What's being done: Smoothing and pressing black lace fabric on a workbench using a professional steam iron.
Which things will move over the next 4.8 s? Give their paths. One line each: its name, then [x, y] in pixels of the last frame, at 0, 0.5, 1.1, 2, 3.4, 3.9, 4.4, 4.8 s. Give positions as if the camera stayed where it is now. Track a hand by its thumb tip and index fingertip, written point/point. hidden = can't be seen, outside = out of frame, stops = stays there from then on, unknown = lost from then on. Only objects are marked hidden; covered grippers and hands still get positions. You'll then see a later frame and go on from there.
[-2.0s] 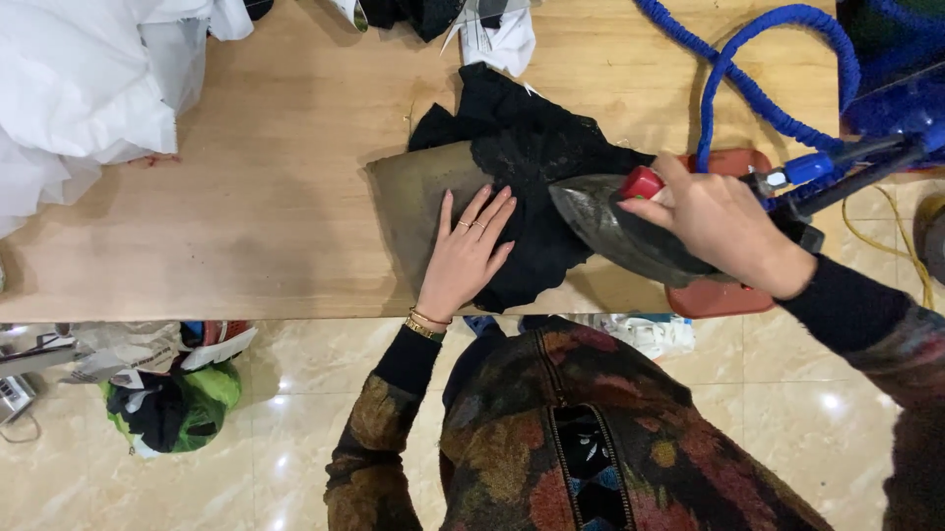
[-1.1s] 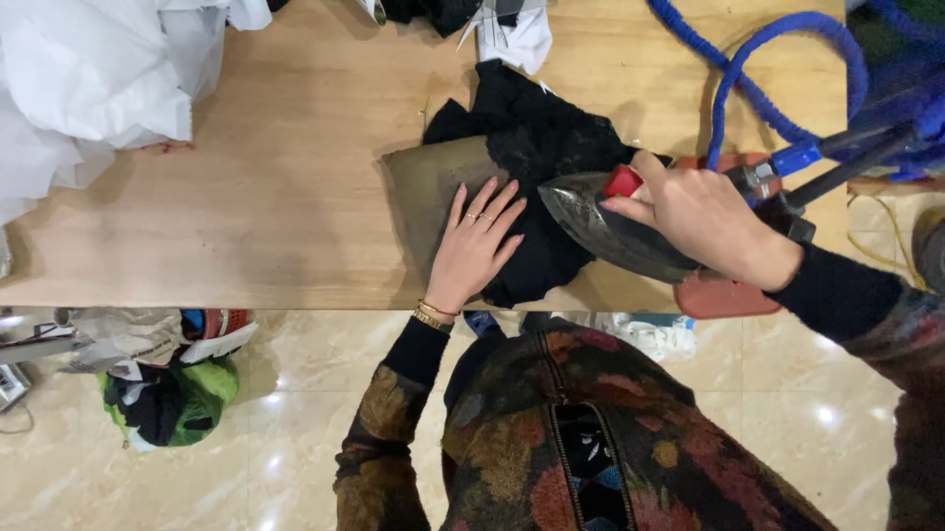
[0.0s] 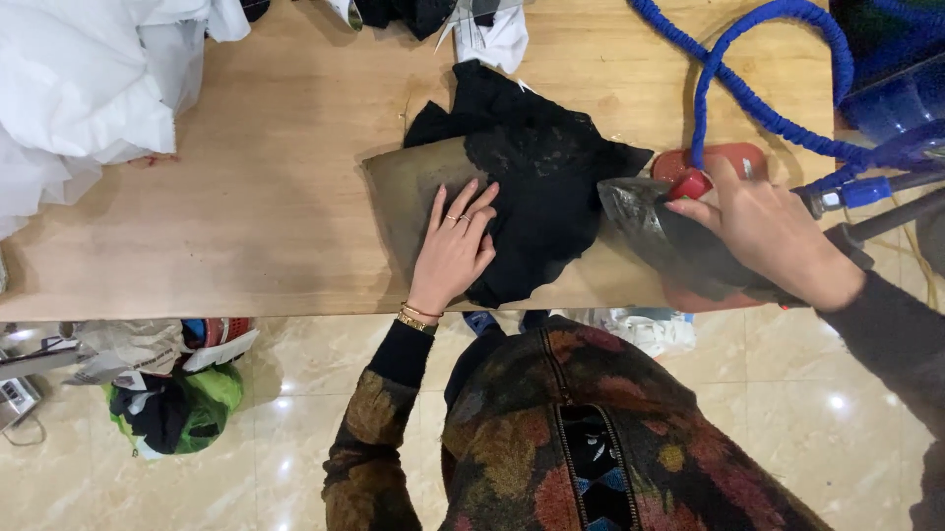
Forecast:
steam iron with red handle: [718, 236] [628, 215] [681, 228] [754, 227] [766, 228] stops
black lace garment: [532, 174] [531, 162] [529, 171] [538, 163] [501, 140] [500, 141] [512, 153] [512, 164]
left hand: [487, 232]/[493, 219] [485, 233]/[484, 216] [482, 234]/[481, 216] [504, 218]/[485, 175] [394, 256]/[409, 244] [498, 205]/[473, 162] [487, 216]/[469, 169] [489, 242]/[439, 167]
right hand: [676, 213]/[721, 194] [571, 209]/[607, 177] [634, 202]/[673, 181] [718, 201]/[757, 176] [587, 125]/[572, 108] [578, 64]/[558, 54] [585, 171]/[584, 151] [559, 148]/[566, 148]

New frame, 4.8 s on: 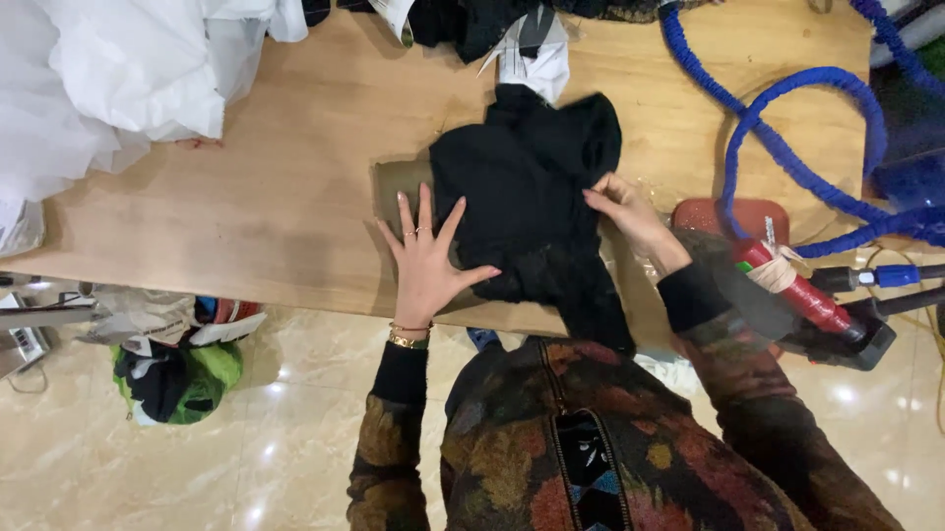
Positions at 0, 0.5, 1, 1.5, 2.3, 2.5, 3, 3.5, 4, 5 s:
left hand: [503, 272]/[465, 194] [515, 257]/[484, 192] [560, 271]/[547, 232] [582, 267]/[566, 220] [569, 278]/[564, 219] [551, 269]/[548, 210] [557, 280]/[555, 220] [538, 240]/[543, 203] [523, 238]/[517, 196] [524, 246]/[542, 236]
right hand: [583, 189]/[590, 189] [606, 177]/[613, 166] [592, 226]/[594, 219] [600, 228]/[595, 215] [567, 178]/[563, 174] [588, 173]/[576, 169] [600, 215]/[592, 198] [557, 190]/[553, 179] [593, 182]/[584, 170] [742, 277]/[781, 234]

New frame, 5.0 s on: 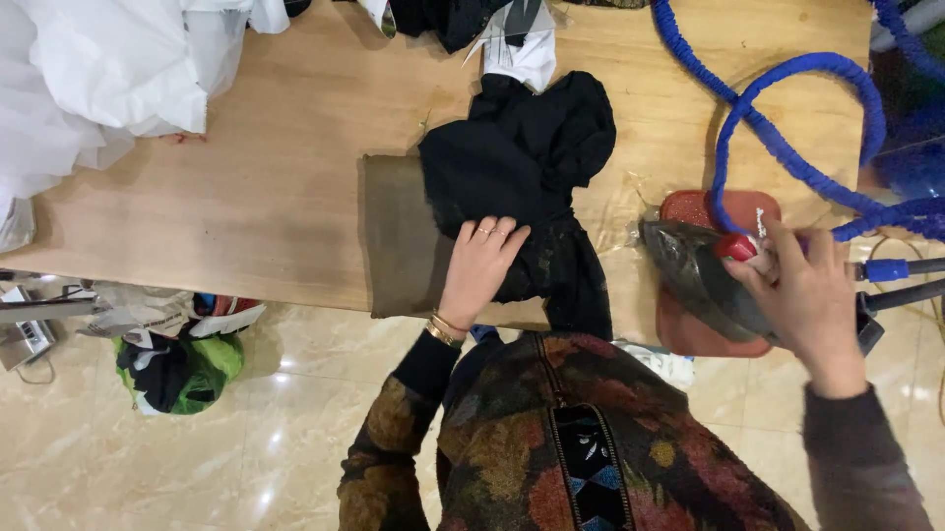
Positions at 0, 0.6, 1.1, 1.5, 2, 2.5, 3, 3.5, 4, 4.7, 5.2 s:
steam iron with red handle: [753, 288] [719, 273] [662, 247] [659, 244] [695, 250] [630, 255] [584, 258] [579, 261] [663, 270] [555, 273] [555, 271]
left hand: [508, 238]/[526, 228] [527, 287]/[512, 240] [512, 289]/[504, 246] [512, 289]/[502, 247] [507, 285]/[501, 248] [502, 289]/[496, 250] [477, 292]/[461, 256] [442, 286]/[456, 271] [450, 284]/[457, 270] [427, 292]/[429, 274] [437, 293]/[443, 279]
right hand: [728, 269]/[767, 226] [706, 256]/[734, 234] [636, 240]/[669, 220] [630, 236]/[657, 203] [677, 236]/[706, 211] [601, 254]/[633, 221] [553, 265]/[582, 230] [549, 268]/[575, 226] [638, 256]/[669, 212] [524, 274]/[550, 236] [522, 276]/[546, 238]

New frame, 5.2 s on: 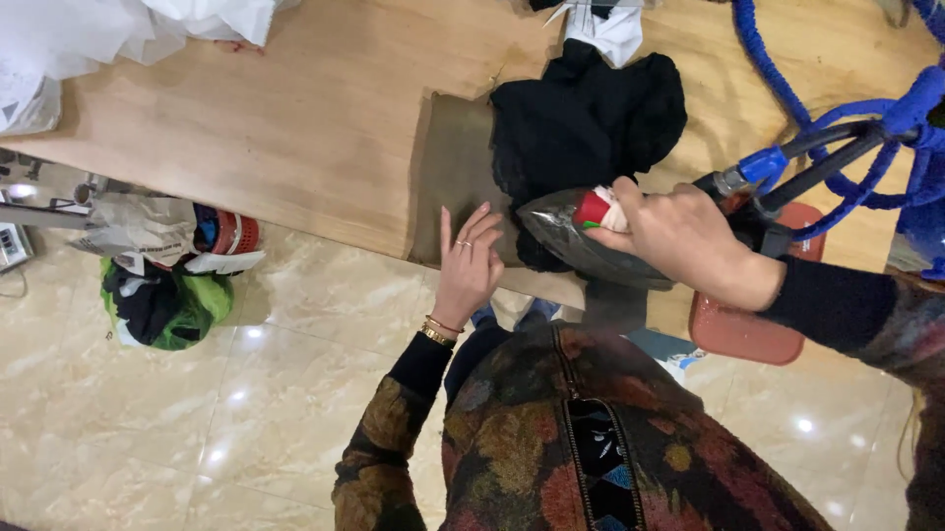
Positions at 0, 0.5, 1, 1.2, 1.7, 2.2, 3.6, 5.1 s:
steam iron with red handle: [638, 236] [760, 303] [795, 290] [805, 286] [817, 286] stops
black lace garment: [585, 156] [585, 156] [585, 156] [585, 156] [586, 153] [615, 122] [615, 149] [652, 144]
olive-brown pressing pad: [480, 184] [480, 184] [480, 184] [480, 184] [491, 179] [477, 172] [486, 199] [500, 191]
left hand: [492, 250]/[502, 235] [516, 241]/[525, 220] [543, 224]/[532, 196] [536, 197]/[516, 167] [487, 150]/[423, 127] [415, 217]/[419, 192] [501, 169]/[493, 168] [597, 188]/[580, 136]
right hand: [594, 240]/[624, 206] [743, 276]/[770, 246] [787, 273]/[825, 269] [794, 263]/[825, 261] [603, 214]/[605, 195] [601, 186]/[622, 121] [713, 129]/[697, 107] [649, 223]/[657, 207]

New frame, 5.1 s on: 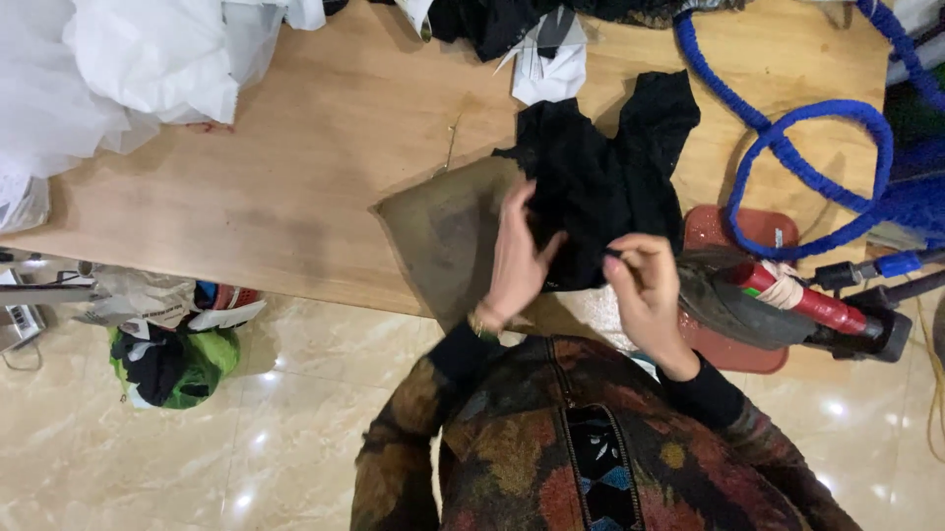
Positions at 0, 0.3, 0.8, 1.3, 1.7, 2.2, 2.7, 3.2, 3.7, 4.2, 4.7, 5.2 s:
black lace garment: [602, 184] [605, 187] [591, 166] [564, 180] [581, 164] [580, 170] [560, 184] [591, 192] [597, 189] [591, 194] [582, 197] [593, 197]
left hand: [557, 230]/[533, 183] [520, 125]/[536, 96] [500, 101]/[510, 109] [449, 154]/[469, 166] [532, 199]/[551, 195] [574, 187]/[575, 170] [476, 231]/[482, 198] [532, 248]/[501, 211] [522, 237]/[532, 234] [525, 234]/[556, 232] [504, 252]/[471, 218] [557, 272]/[538, 226]
right hand: [610, 260]/[614, 245] [576, 276]/[577, 253] [562, 263]/[551, 248] [602, 180]/[608, 156] [570, 217]/[579, 177] [566, 263]/[548, 242] [572, 207]/[573, 189] [629, 211]/[641, 204] [578, 222]/[560, 212] [553, 238]/[540, 206] [599, 171]/[600, 172] [601, 190]/[591, 173]

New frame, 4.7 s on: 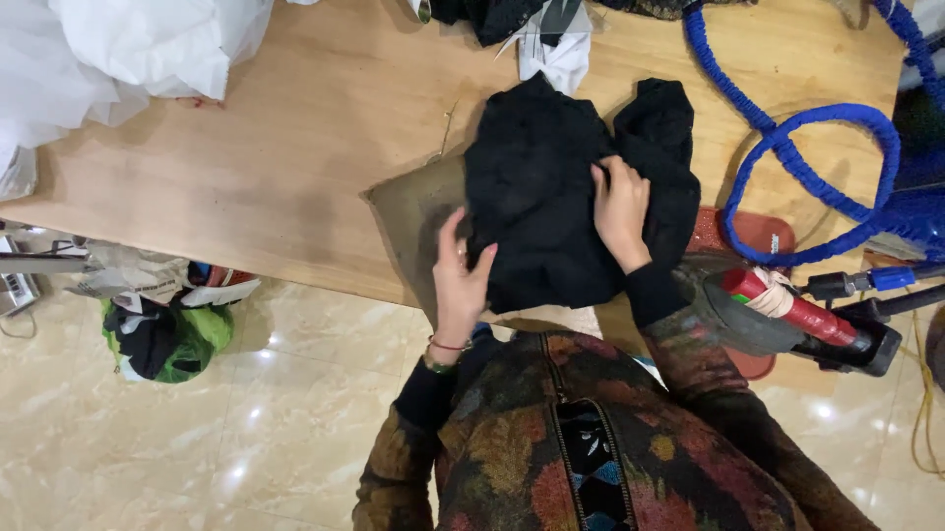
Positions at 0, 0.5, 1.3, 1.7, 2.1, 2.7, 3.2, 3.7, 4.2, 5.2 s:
black lace garment: [576, 192] [587, 192] [594, 190] [597, 190] [597, 190] [594, 192] [597, 193] stops
left hand: [493, 245]/[461, 208] [546, 267]/[529, 220] [572, 249]/[548, 212] [586, 237]/[566, 199] [586, 236]/[577, 194] [579, 244]/[564, 190] [580, 242]/[568, 191] [580, 238]/[568, 194] [572, 252]/[574, 200] [567, 259]/[579, 209]
right hand: [597, 165]/[598, 167] [596, 185]/[587, 167] [576, 207]/[557, 206] [600, 189]/[583, 182] [590, 137]/[591, 138] [597, 160]/[594, 137] [598, 196]/[579, 184] [593, 194]/[581, 183] [597, 209]/[593, 177] [734, 313]/[778, 262]

